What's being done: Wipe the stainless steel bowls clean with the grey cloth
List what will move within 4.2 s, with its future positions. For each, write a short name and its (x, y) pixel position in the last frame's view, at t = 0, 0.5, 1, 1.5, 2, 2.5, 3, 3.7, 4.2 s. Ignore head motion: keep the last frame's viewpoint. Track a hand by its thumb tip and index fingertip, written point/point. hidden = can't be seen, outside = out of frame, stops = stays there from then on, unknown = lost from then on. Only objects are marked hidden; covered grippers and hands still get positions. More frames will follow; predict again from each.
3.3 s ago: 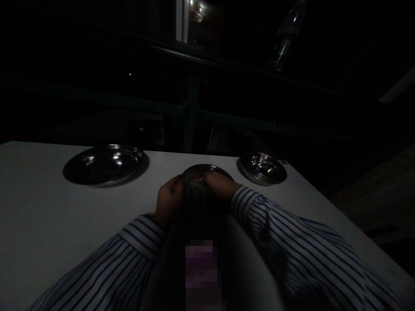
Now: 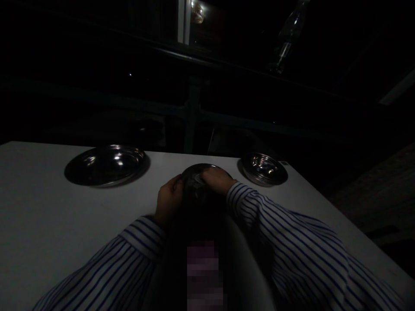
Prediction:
grey cloth: (195, 186) (194, 199) (193, 185) (184, 192) (187, 188) (194, 186) (198, 190) (191, 188) (195, 187)
right hand: (201, 183)/(201, 181) (202, 206)/(196, 207) (195, 180)/(196, 175) (185, 191)/(183, 190) (188, 185)/(186, 180) (202, 184)/(197, 180) (201, 193)/(194, 189) (198, 192)/(192, 188) (203, 185)/(198, 183)

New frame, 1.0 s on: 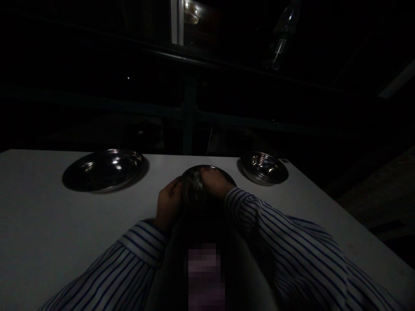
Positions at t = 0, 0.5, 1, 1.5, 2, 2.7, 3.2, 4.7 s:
grey cloth: (193, 187) (183, 194) (186, 190) (194, 188) (198, 192) (191, 191) (195, 189) (195, 189)
right hand: (194, 182)/(195, 177) (184, 194)/(183, 193) (187, 187)/(186, 183) (202, 186)/(197, 182) (201, 195)/(194, 191) (198, 194)/(192, 190) (203, 187)/(197, 185) (202, 190)/(194, 188)

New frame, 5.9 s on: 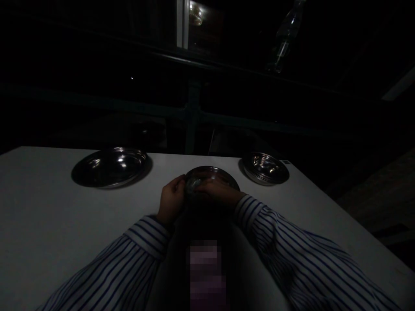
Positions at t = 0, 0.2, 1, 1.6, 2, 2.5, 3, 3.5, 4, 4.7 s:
grey cloth: (193, 187) (196, 200) (196, 200) (217, 196) (198, 201) (190, 189) (189, 197) hidden hidden (190, 194)
right hand: (201, 197)/(193, 197) (201, 204)/(193, 204) (201, 209)/(193, 209) (223, 195)/(216, 196) (204, 206)/(196, 208) (194, 187)/(192, 191) (187, 194)/(185, 199) (200, 213)/(193, 211) unknown

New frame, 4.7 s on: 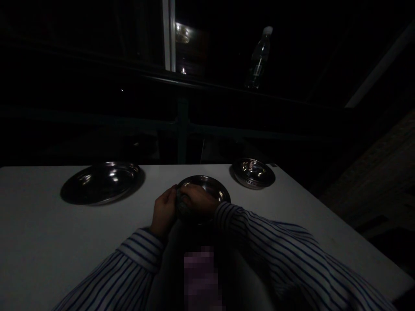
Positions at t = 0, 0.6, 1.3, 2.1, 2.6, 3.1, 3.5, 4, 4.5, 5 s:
grey cloth: (184, 204) (195, 187) (194, 213) (195, 206) (185, 195) (208, 208) (228, 199) (225, 213) (204, 229) (202, 228)
left hand: (178, 189)/(181, 186) (179, 190)/(180, 185) (180, 192)/(183, 187) (182, 192)/(185, 187) (180, 190)/(185, 188) (175, 191)/(177, 186) (174, 190)/(176, 186) (177, 198)/(177, 195) (176, 201)/(177, 193) (174, 201)/(174, 193)
right hand: (184, 199)/(179, 196) (197, 186)/(196, 182) (200, 219)/(194, 219) (205, 219)/(198, 216) (183, 189)/(183, 184) (220, 213)/(213, 209) (228, 189)/(217, 189) (223, 206)/(214, 203) (199, 234)/(194, 229) (197, 232)/(192, 224)

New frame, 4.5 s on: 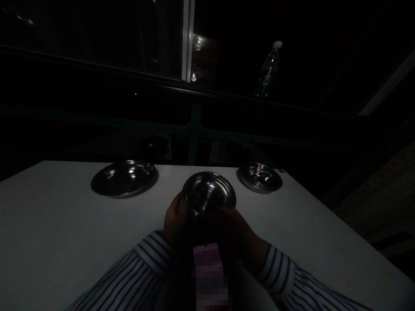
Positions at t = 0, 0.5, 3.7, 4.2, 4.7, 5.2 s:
stainless steel bowl: (208, 196) (209, 196) (206, 205) stops
grey cloth: (213, 225) (210, 224) (215, 232) (223, 231) (237, 225) (236, 221)
right hand: (208, 228)/(204, 224) (206, 227)/(201, 220) (210, 236)/(202, 230) (222, 234)/(214, 227) (233, 229)/(224, 221) (236, 226)/(225, 217)

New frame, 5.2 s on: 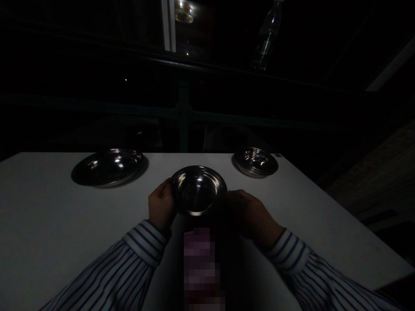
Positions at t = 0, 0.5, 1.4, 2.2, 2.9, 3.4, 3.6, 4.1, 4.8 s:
grey cloth: (228, 207) (227, 207) (227, 193) (218, 176) (212, 174) (179, 176) (181, 173) (168, 186) (167, 199)
left hand: (171, 184)/(172, 179) (172, 184)/(173, 179) (173, 183)/(175, 179) (175, 182)/(180, 179) (175, 181)/(179, 180) (173, 180)/(177, 180) (170, 177)/(178, 184) (160, 174)/(171, 189) (156, 176)/(175, 184)
right hand: (227, 212)/(216, 204) (229, 212)/(219, 205) (225, 187)/(222, 189) (213, 173)/(211, 177) (211, 172)/(206, 173) (181, 176)/(178, 178) (184, 173)/(181, 175) (171, 185)/(171, 187) (169, 198)/(161, 197)

